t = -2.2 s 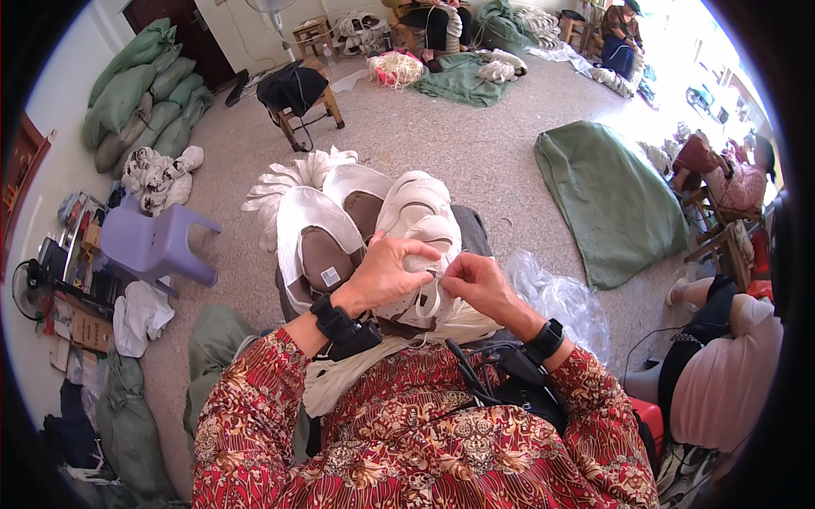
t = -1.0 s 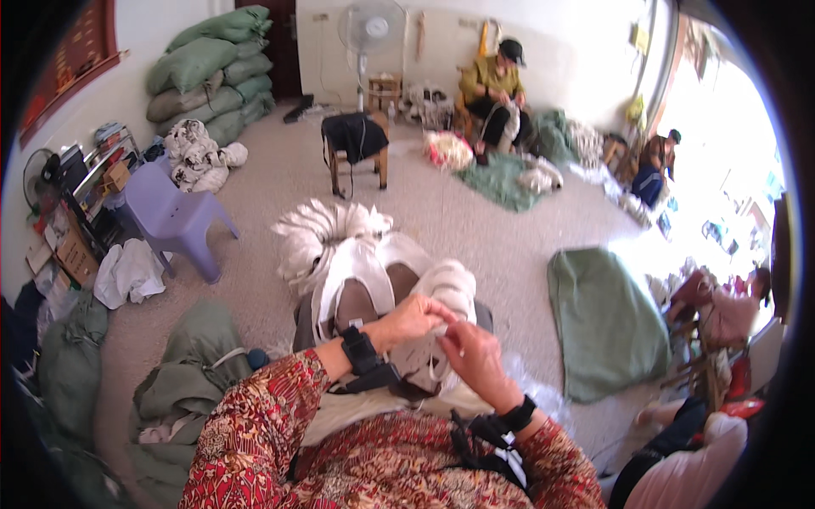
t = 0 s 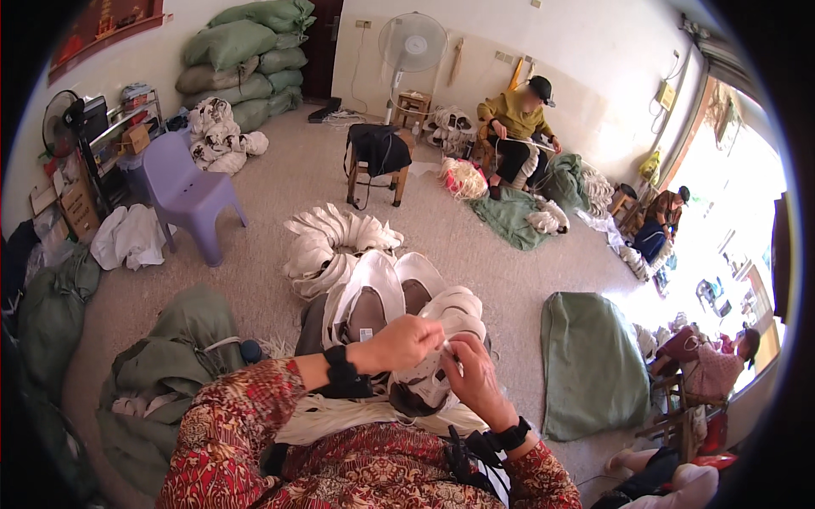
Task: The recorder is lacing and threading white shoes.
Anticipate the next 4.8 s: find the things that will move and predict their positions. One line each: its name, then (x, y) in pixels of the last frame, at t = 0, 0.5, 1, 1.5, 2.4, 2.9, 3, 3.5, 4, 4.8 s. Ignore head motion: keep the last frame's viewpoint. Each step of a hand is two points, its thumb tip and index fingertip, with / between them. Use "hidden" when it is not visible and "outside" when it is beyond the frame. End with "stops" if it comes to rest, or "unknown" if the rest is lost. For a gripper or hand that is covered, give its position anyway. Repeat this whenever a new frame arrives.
white shoelace: (444, 346) (472, 342) (464, 348) (467, 362) (462, 360) (458, 346) (459, 342) (456, 331) (451, 344) (460, 361)
white shoe upper: (430, 366) (448, 360) (448, 360) (448, 360) (454, 363) (452, 357) (451, 360) (446, 356) (445, 358) (454, 351)
left hand: (444, 340)/(439, 341) (421, 353)/(421, 363) (386, 330)/(393, 331) (451, 341)/(449, 341) (446, 352)/(449, 348) (435, 357)/(442, 338) (438, 354)/(442, 341) (437, 342)/(441, 334) (440, 344)/(437, 337) (436, 373)/(440, 363)
right hand: (450, 355)/(453, 343) (517, 306)/(509, 302) (530, 337)/(518, 339) (507, 362)/(503, 356) (452, 386)/(468, 378) (454, 365)/(455, 361) (451, 362)/(457, 361) (445, 350)/(452, 352) (463, 374)/(462, 377) (517, 358)/(514, 348)

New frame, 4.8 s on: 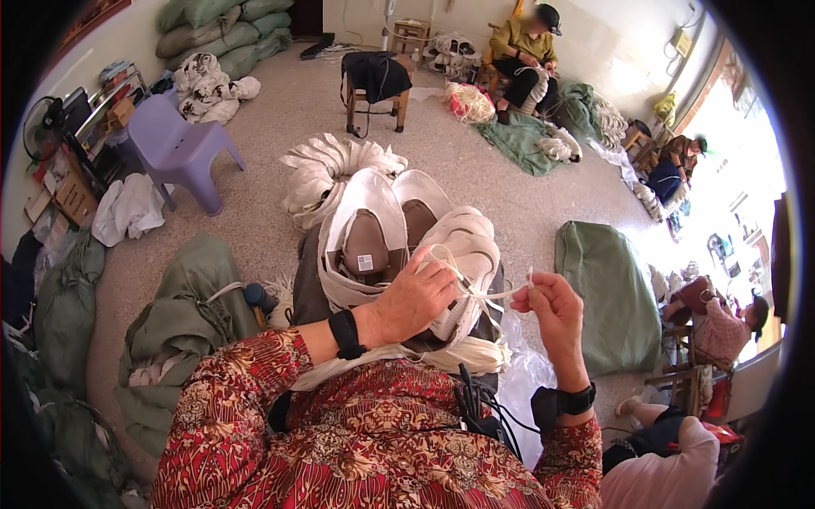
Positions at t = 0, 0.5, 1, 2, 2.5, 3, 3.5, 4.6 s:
white shoelace: (469, 291) (458, 279) (444, 281) (507, 311) (503, 324) (454, 293) (458, 293) (447, 289)
white shoe upper: (461, 280) (461, 284) (454, 285) (456, 279) (442, 284) (442, 284) (442, 284) (449, 286)
left hand: (442, 305)/(446, 294) (454, 309)/(456, 304) (432, 292)/(441, 283) (464, 306)/(431, 241) (480, 352)/(495, 326) (449, 344)/(455, 339) (452, 343)/(460, 332) (462, 340)/(451, 337)
right hand: (532, 289)/(529, 278) (479, 295)/(475, 288) (449, 302)/(448, 295) (613, 354)/(599, 351) (592, 296)/(580, 295) (466, 279)/(468, 278) (432, 238)/(436, 246) (479, 276)/(481, 274)

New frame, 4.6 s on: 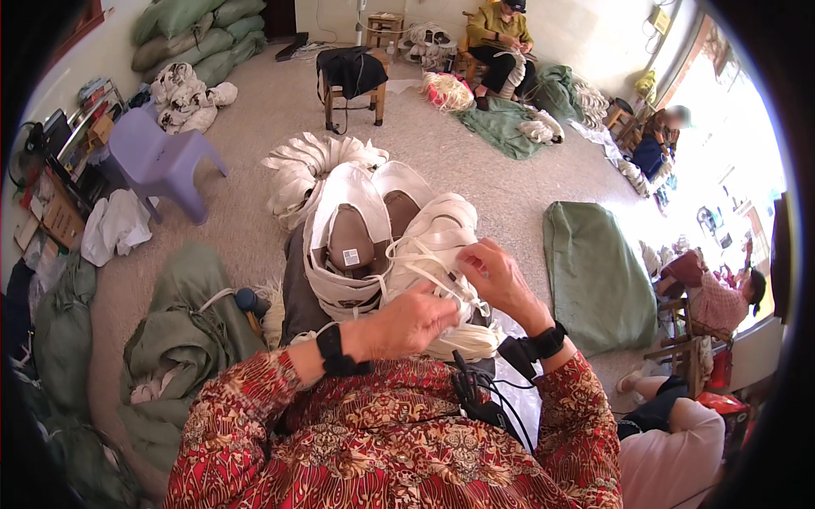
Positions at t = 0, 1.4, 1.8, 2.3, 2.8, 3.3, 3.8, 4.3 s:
white shoelace: (436, 277) (464, 302) (428, 325) (419, 326) (430, 310) (439, 295) stops
left hand: (454, 328)/(443, 325) (464, 331)/(450, 330) (400, 379)/(394, 404) (394, 367)/(394, 389) (429, 338)/(413, 335) (424, 323)/(418, 326) (431, 314)/(423, 315) (435, 315)/(423, 317)
right hand: (466, 261)/(469, 259) (519, 295)/(517, 289) (456, 241)/(461, 241) (488, 233)/(495, 223) (446, 267)/(451, 262) (469, 251)/(473, 256) (461, 274)/(462, 282) (462, 282)/(465, 284)

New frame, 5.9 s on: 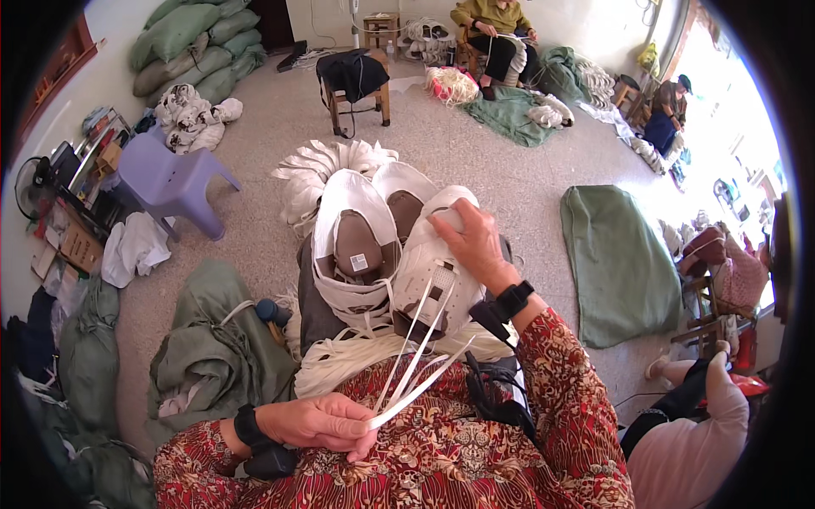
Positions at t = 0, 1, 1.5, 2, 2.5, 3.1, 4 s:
white shoelace: (414, 356) (433, 331) (418, 321) (443, 339) (440, 321) (435, 312) (441, 301)
white shoe upper: (436, 274) (446, 277) stops
left hand: (366, 421)/(366, 446) (460, 448)/(476, 434) (456, 427)/(462, 419) (451, 480)/(461, 463) (437, 309)/(434, 289) (447, 276)/(440, 273) (450, 284)/(444, 288)
right hand: (436, 221)/(455, 219) (468, 315)/(464, 302) (453, 326)/(438, 293) (455, 333)/(447, 300) (460, 338)/(455, 330) (476, 313)/(474, 316) (456, 303)/(465, 300)

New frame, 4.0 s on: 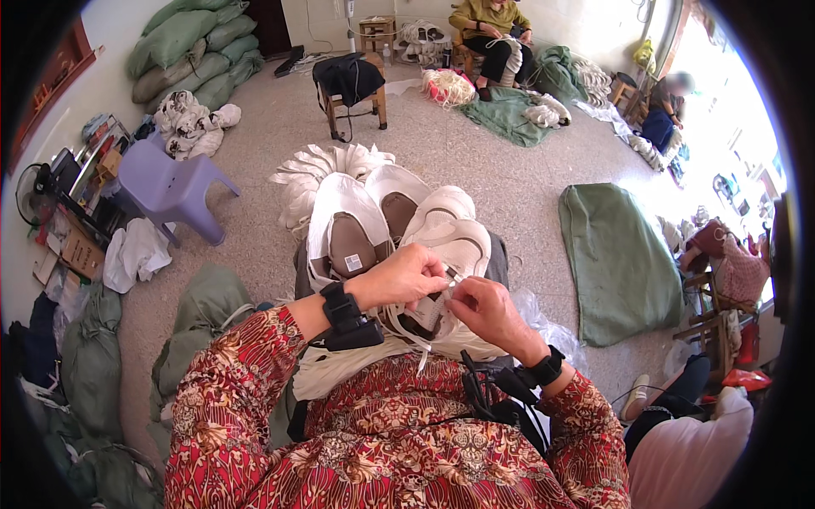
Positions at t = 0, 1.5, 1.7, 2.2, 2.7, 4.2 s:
white shoelace: (436, 300) (478, 286) (479, 300) (439, 269) (437, 269) (433, 275)
left hand: (444, 283)/(438, 288) (429, 313)/(423, 303) (453, 314)/(447, 299) (461, 304)/(458, 282) (461, 305)/(459, 285) (456, 290)/(459, 290)
right hand: (450, 303)/(460, 299) (665, 338)/(659, 339) (667, 298)/(658, 297) (477, 301)/(474, 304) (477, 287)/(478, 285) (462, 300)/(474, 304)

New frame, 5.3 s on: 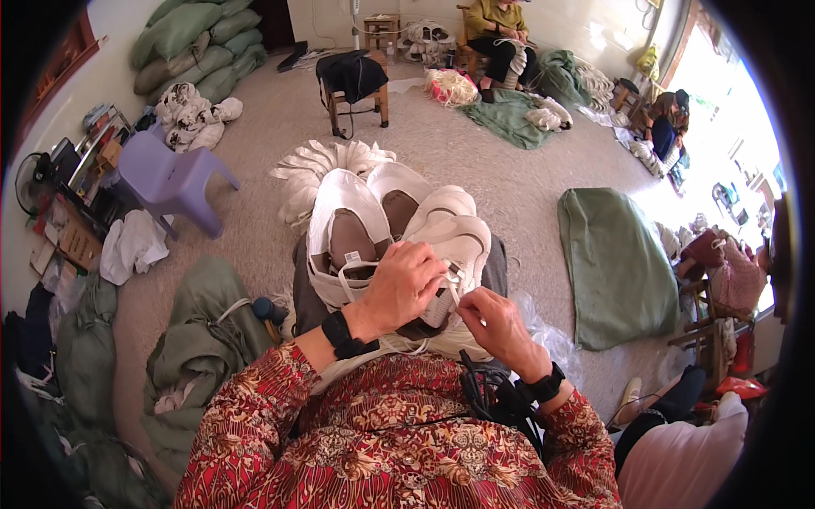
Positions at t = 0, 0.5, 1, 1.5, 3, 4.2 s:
white shoelace: (453, 293) (451, 293) (452, 294) (390, 285) (419, 295) (485, 273)
left hand: (437, 278)/(440, 269) (424, 295)/(434, 281) (443, 284)/(449, 272) (326, 287)/(326, 283) (387, 305)/(390, 295) (420, 272)/(425, 268)
right hand: (462, 310)/(468, 305) (459, 306)/(457, 313) (458, 299)/(464, 298) (450, 300)/(462, 295) (459, 302)/(464, 296) (557, 266)/(547, 266)

